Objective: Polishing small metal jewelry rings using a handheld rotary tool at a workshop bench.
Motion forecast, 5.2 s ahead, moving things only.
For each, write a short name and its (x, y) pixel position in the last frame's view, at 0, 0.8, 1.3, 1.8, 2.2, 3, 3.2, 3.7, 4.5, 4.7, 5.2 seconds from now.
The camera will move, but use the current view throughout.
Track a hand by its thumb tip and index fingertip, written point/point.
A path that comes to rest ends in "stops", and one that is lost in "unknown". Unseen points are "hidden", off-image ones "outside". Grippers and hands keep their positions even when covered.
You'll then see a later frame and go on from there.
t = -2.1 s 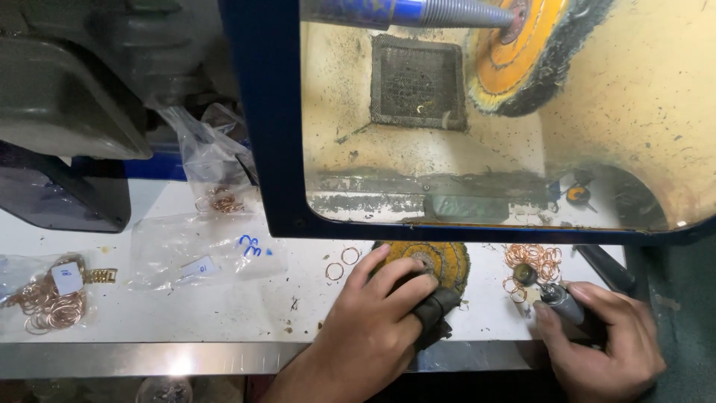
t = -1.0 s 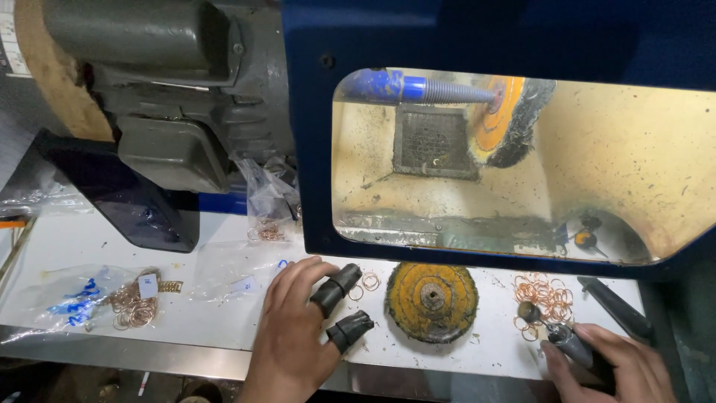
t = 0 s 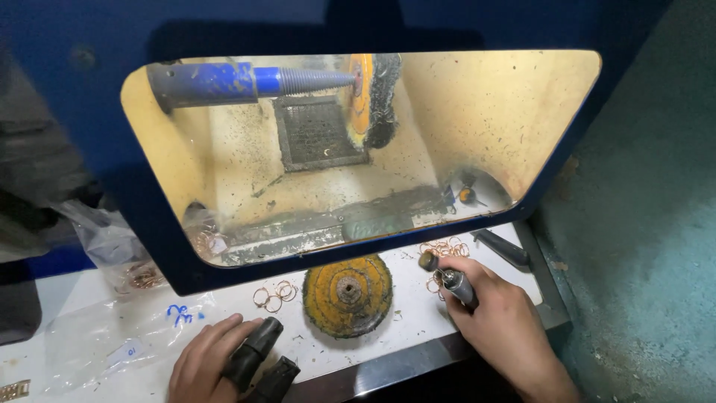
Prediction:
handheld rotary tool: (458, 287) (474, 287) (383, 307) (401, 287) (436, 289) (419, 291) (415, 290) (425, 286) (418, 293) (415, 295) (413, 289)
left hand: (245, 360)/(259, 321) (238, 364)/(264, 318) (285, 382)/(266, 336) (366, 337)/(359, 314) (364, 346)/(360, 318) (363, 349)/(366, 318) (365, 349)/(366, 323) (361, 348)/(359, 335) (370, 342)/(364, 331) (362, 347)/(365, 332) (356, 350)/(353, 307)
right hand: (446, 299)/(441, 262) (451, 293)/(461, 265) (371, 324)/(369, 293) (382, 321)/(383, 274) (406, 310)/(417, 268) (385, 327)/(396, 282) (385, 325)/(391, 283) (393, 309)/(405, 269) (382, 329)/(397, 280) (381, 331)/(392, 278) (378, 329)/(392, 276)

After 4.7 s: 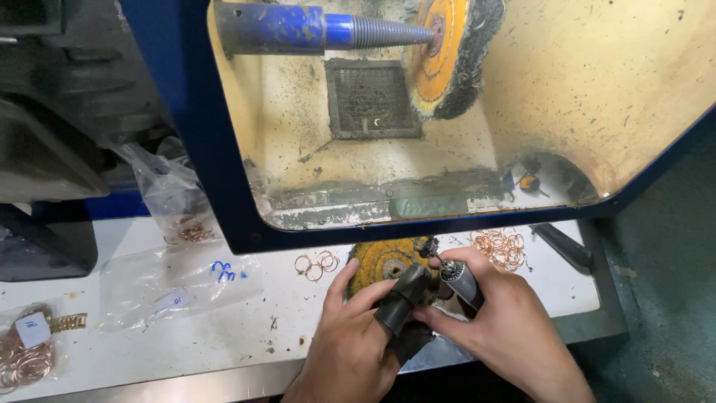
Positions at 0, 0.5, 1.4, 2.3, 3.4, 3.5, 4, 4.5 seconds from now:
handheld rotary tool: (461, 281) (458, 275) (528, 278) (508, 283) (512, 283) (515, 282) (466, 306) (468, 302)
left hand: (401, 328)/(407, 312) (394, 329)/(396, 285) (406, 324)/(397, 313) (408, 326)/(396, 316) (392, 332)/(390, 321) (395, 334)/(391, 325) (394, 327)/(389, 322) (398, 321)/(396, 310)
right hand: (420, 314)/(437, 261) (417, 311)/(435, 258) (497, 276)/(514, 255) (479, 290)/(490, 257) (486, 290)/(498, 258) (491, 289)/(503, 256) (426, 317)/(449, 297) (425, 314)/(450, 289)

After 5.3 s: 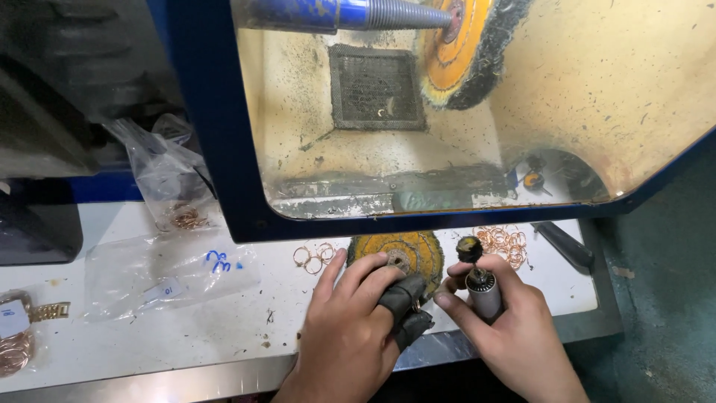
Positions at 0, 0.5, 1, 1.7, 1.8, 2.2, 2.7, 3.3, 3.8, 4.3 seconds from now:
handheld rotary tool: (483, 291) (481, 284) (470, 281) (485, 258) (480, 250) (472, 245) (486, 308) (470, 304) stops
left hand: (405, 321)/(400, 303) (413, 321)/(405, 300) (404, 322)/(405, 303) (417, 322)/(397, 293) (428, 320)/(407, 284) (416, 318)/(404, 289) (415, 322)/(411, 300) (391, 333)/(401, 310) (391, 334)/(406, 309) (391, 335)/(408, 305)
right hand: (442, 299)/(464, 280) (429, 308)/(454, 269) (423, 312)/(452, 257) (472, 269)/(490, 247) (467, 261)/(490, 235) (456, 253)/(472, 231) (469, 317)/(484, 290) (450, 318)/(464, 288) stops

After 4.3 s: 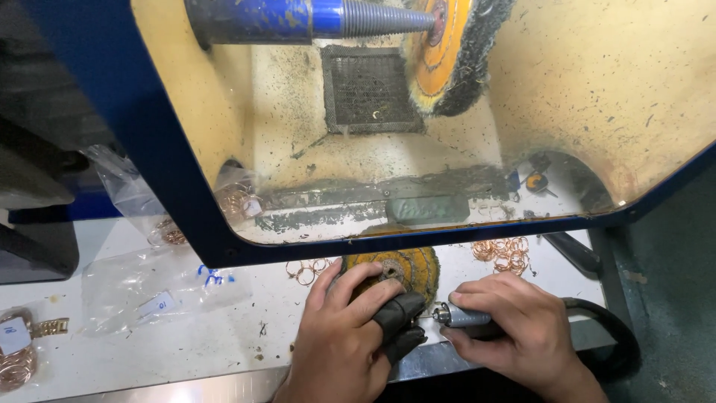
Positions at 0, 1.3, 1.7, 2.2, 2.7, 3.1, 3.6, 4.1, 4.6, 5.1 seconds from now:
left hand: (382, 347)/(399, 317) (386, 345)/(400, 317) (387, 344)/(390, 327) (384, 347)/(401, 316) (407, 333)/(417, 304) (395, 340)/(394, 324) (409, 336)/(416, 306) (408, 333)/(418, 304) (400, 334)/(417, 305) (411, 333)/(419, 304)

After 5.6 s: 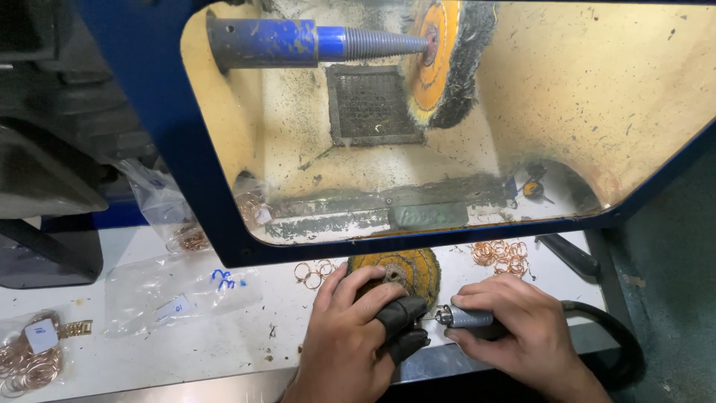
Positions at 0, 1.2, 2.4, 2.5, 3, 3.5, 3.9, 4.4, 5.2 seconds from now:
handheld rotary tool: (465, 317) (496, 320) (531, 274) (530, 285) (564, 274) (543, 277) (552, 282) (450, 295) (432, 305)
left hand: (397, 341)/(412, 315) (422, 342)/(411, 315) (329, 311)/(323, 266) (308, 322)/(310, 279) (305, 314)/(292, 279) (348, 340)/(332, 297) (347, 348)/(330, 309) (340, 345)/(328, 310) (345, 346)/(335, 305)
right hand: (446, 333)/(458, 303) (473, 326)/(495, 302) (498, 269)/(523, 253) (513, 276)/(540, 262) (544, 275)/(568, 251) (514, 283)/(532, 254) (520, 283)/(539, 255) (429, 304)/(426, 269) (415, 319)/(412, 284)

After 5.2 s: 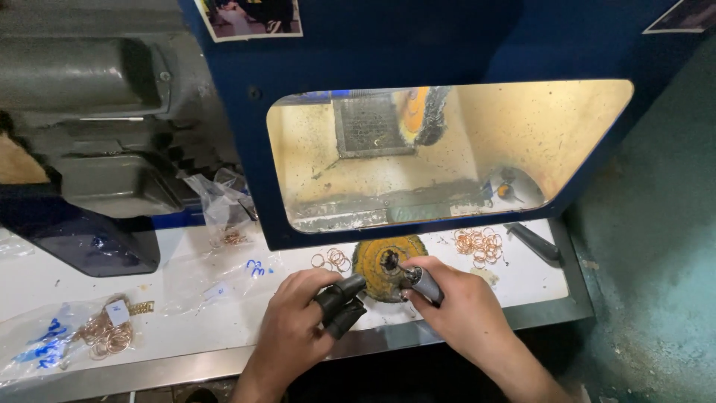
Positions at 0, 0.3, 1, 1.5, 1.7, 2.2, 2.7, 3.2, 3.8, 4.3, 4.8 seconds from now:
handheld rotary tool: (423, 283) (424, 298) (408, 302) (412, 303) (410, 302) (530, 257) (525, 257) (526, 257) (530, 252) stops
left hand: (354, 315)/(345, 282) (357, 316)/(347, 286) (387, 307)/(402, 276) (385, 309)/(393, 293) (395, 306)/(399, 289) (399, 310)/(385, 303) (383, 313)/(390, 297) (405, 309)/(392, 294) (393, 311)/(390, 298) (384, 312)/(386, 304) (406, 309)/(392, 297)
right hand: (409, 295)/(406, 267) (405, 306)/(407, 281) (417, 320)/(411, 287) (414, 318)/(409, 286) (413, 321)/(410, 287) (507, 261)/(531, 243) (498, 262)/(526, 242) (499, 262)/(523, 243) stops

